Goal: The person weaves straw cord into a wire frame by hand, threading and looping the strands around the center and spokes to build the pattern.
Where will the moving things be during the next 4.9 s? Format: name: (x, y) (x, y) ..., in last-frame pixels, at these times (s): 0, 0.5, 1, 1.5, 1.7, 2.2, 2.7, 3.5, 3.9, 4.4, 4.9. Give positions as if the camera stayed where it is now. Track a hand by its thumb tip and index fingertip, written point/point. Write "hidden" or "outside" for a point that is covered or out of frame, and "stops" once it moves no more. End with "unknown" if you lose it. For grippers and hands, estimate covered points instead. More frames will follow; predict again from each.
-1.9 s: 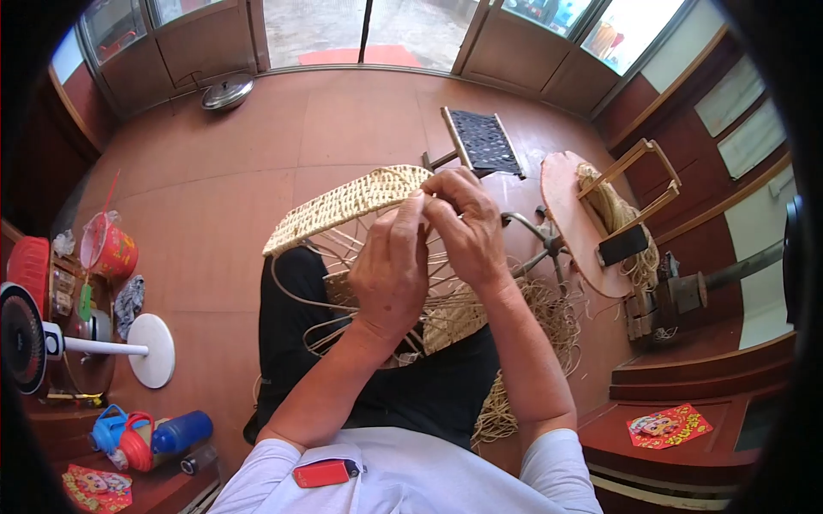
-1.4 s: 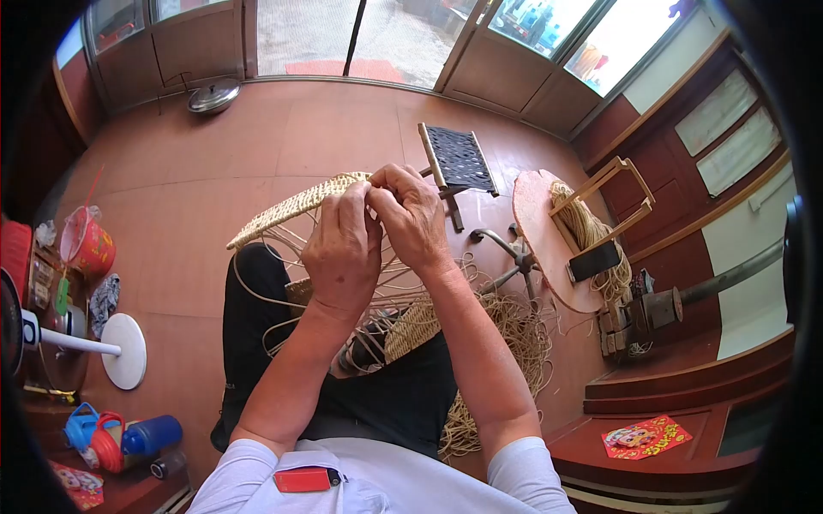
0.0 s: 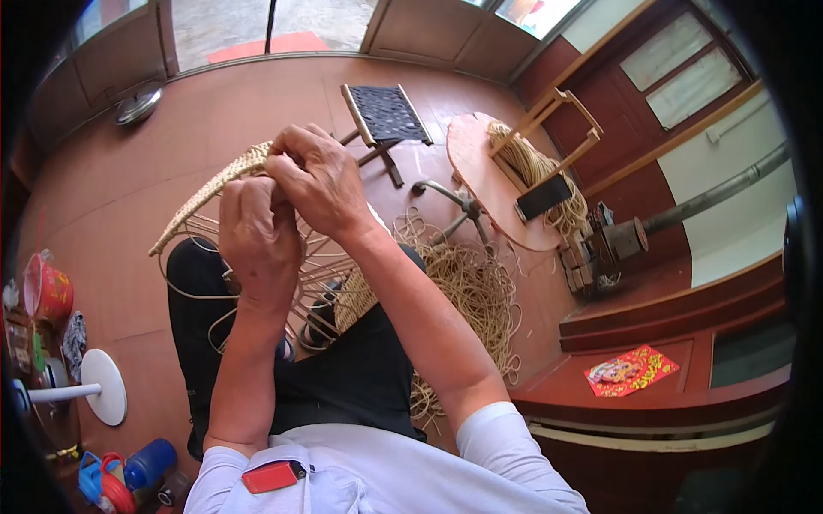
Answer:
partly woven wire chair frame: (289, 251) (296, 260) (300, 251) (284, 246) (284, 247) (280, 252) (268, 242) (268, 244) (277, 246) stops
long straw cord strand: (270, 172) (271, 175) (274, 180) (274, 185) (278, 190) (273, 214) (269, 211) (267, 222) (270, 231) (274, 242) (273, 249)
left hand: (283, 186)/(279, 191) (277, 190)/(276, 178) (278, 212)/(287, 189) (262, 206)/(267, 192) (272, 211)/(268, 207) (260, 245)/(267, 230) (261, 249)/(265, 233) (264, 259)/(263, 239) (260, 256)/(262, 240) (262, 248)/(262, 241) (263, 254)/(256, 246)
right hand: (272, 161)/(278, 158) (276, 158)/(279, 158) (278, 157)/(281, 157) (282, 154)/(286, 153) (285, 156)/(287, 152) (325, 436)/(321, 406) (385, 491)/(424, 450) (339, 404)/(348, 414) (282, 327)/(287, 274) (278, 306)/(272, 253) (275, 289)/(271, 269)

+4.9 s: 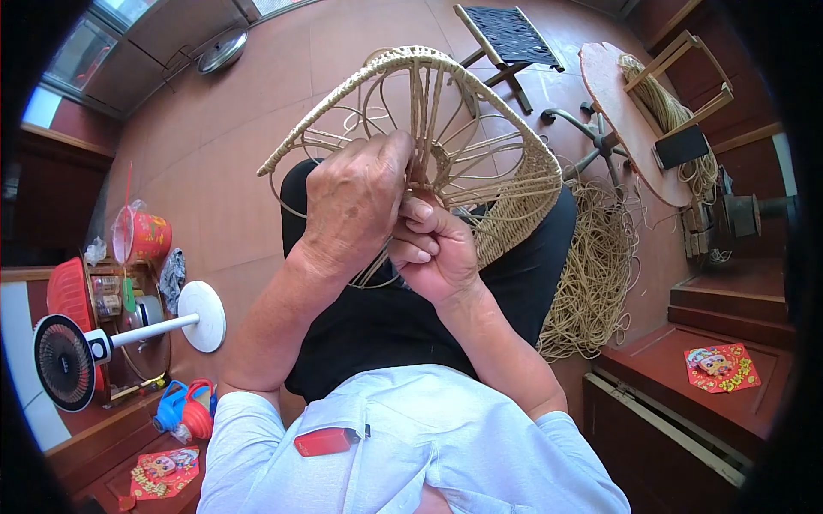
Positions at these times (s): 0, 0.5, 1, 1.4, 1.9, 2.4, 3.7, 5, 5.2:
long straw cord strand: (414, 167) (411, 168) (411, 171) (413, 169) (409, 171) (405, 177) (429, 288) (490, 300) (444, 272)
left hand: (402, 173)/(394, 163) (395, 166)/(391, 160) (397, 165)/(393, 162) (402, 165)/(396, 154) (395, 168)/(390, 163) (400, 170)/(392, 164) (403, 223)/(403, 210) (397, 227)/(399, 215) (398, 225)/(398, 215)
right hand: (415, 214)/(411, 191) (414, 202)/(412, 190) (411, 189)/(410, 189) (412, 180)/(404, 178) (405, 183)/(403, 177) (407, 190)/(413, 189) (447, 302)/(447, 311) (557, 305)/(565, 291) (457, 300)/(459, 277)

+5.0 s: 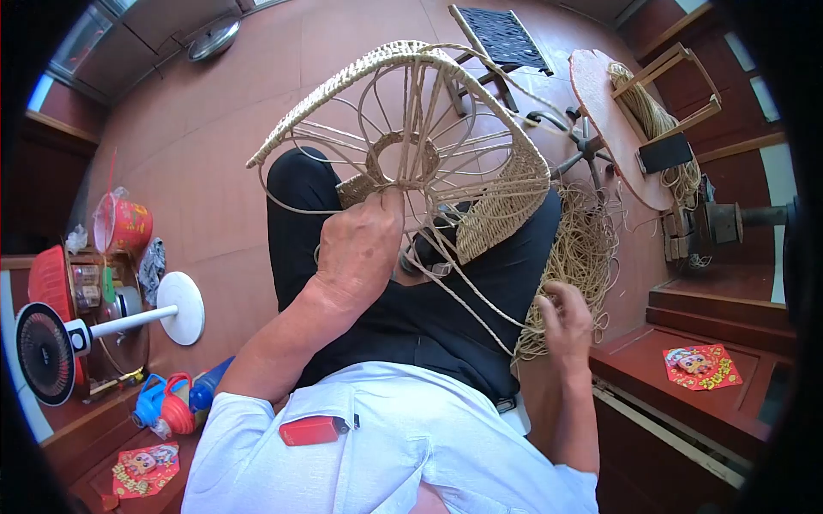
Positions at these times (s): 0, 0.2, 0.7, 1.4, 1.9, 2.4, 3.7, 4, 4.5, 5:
long straw cord strand: (473, 293) (430, 264) (517, 280) (440, 287) (438, 268) (418, 272) (281, 256) (369, 291) (367, 291) (356, 126)
left hand: (385, 217)/(388, 205) (386, 215)/(387, 205) (381, 221)/(384, 206) (380, 230)/(383, 214) (392, 194)/(391, 193) (380, 211)/(381, 203) (54, 178)/(55, 167) (350, 166)/(349, 134) (393, 75)/(387, 71) (349, 165)/(333, 128)
right hand: (539, 300)/(547, 286) (442, 292)/(444, 269) (554, 333)/(557, 340) (466, 243)/(454, 225) (428, 176)/(410, 163) (421, 172)/(415, 162) (406, 148)/(415, 144) (404, 152)/(413, 149) (409, 153)/(404, 145) (410, 158)/(403, 147)

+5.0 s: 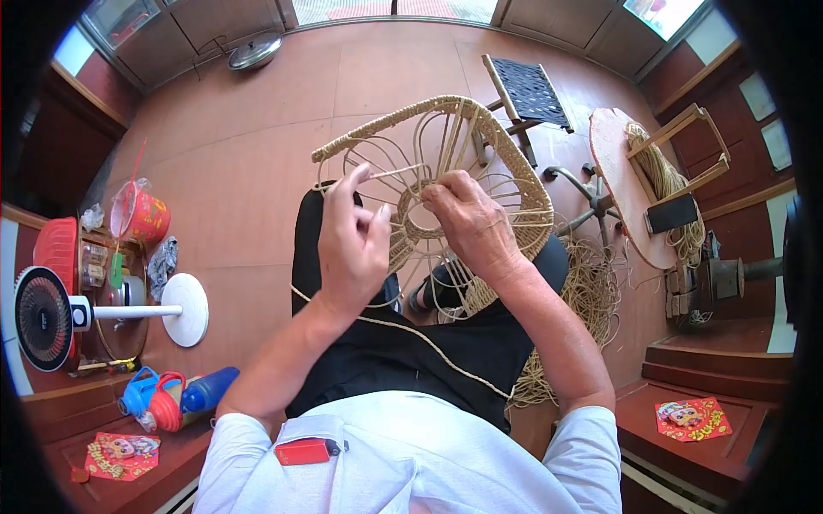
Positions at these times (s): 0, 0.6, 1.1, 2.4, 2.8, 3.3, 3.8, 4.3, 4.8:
long straw cord strand: (392, 172) (369, 183) (366, 191) (283, 270) (265, 276) (350, 208) (268, 249) (328, 244) (336, 234)
left hand: (381, 207)/(371, 171) (423, 215)/(419, 180) (414, 214)/(404, 205) (192, 362)/(184, 366) (178, 338)/(172, 332) (381, 240)/(376, 231) (179, 303)/(176, 306) (305, 256)/(304, 233) (292, 259)/(278, 273)

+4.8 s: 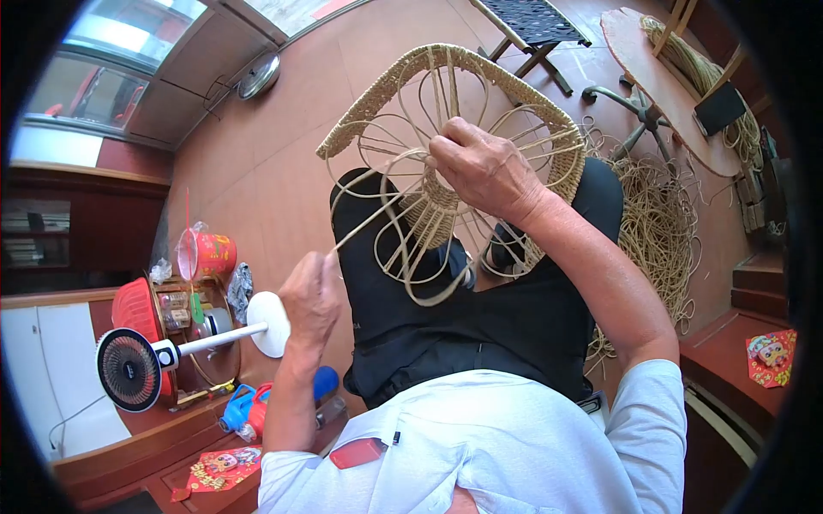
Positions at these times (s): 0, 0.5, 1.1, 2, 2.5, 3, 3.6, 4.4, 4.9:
partly woven wire chair frame: (450, 167) (450, 168) (437, 173) (434, 168) (435, 171) (434, 166) (432, 169) (438, 173) (451, 169)
long straw cord strand: (366, 221) (316, 307) (364, 85) (378, 143) (377, 161) (375, 164) (372, 171) (393, 217) (327, 278)
left hand: (329, 257)/(321, 273) (276, 296)/(272, 296) (390, 84)/(405, 84) (429, 173)/(413, 139) (441, 167)/(426, 151) (429, 183)/(420, 181) (434, 199)/(427, 197) (378, 249)/(376, 264) (252, 386)/(245, 389)
right hand: (437, 159)/(443, 150) (436, 159)/(443, 151) (439, 159)/(436, 156) (456, 164)/(434, 153) (453, 163)/(436, 154) (444, 163)/(435, 155) (440, 164)/(433, 156) stops

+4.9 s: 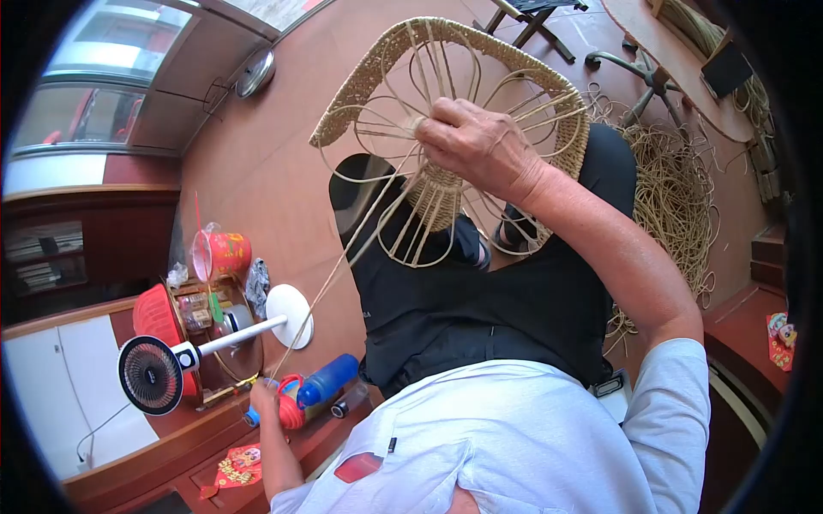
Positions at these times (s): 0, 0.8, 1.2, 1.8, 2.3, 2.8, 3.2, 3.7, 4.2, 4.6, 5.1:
long straw cord strand: (341, 266) (388, 216) (375, 196) (356, 103) (394, 133) (408, 141) (345, 110) (353, 120) (351, 109) (382, 140) (365, 143)
left hand: (272, 380)/(266, 383) (367, 250)/(366, 247) (262, 301)/(260, 301) (391, 125)/(381, 127) (368, 120)/(361, 116) (405, 147)/(401, 145) (403, 124)/(398, 121) (383, 132)/(378, 127) (401, 123)/(403, 113) (434, 162)/(430, 161) (430, 157)/(420, 157)

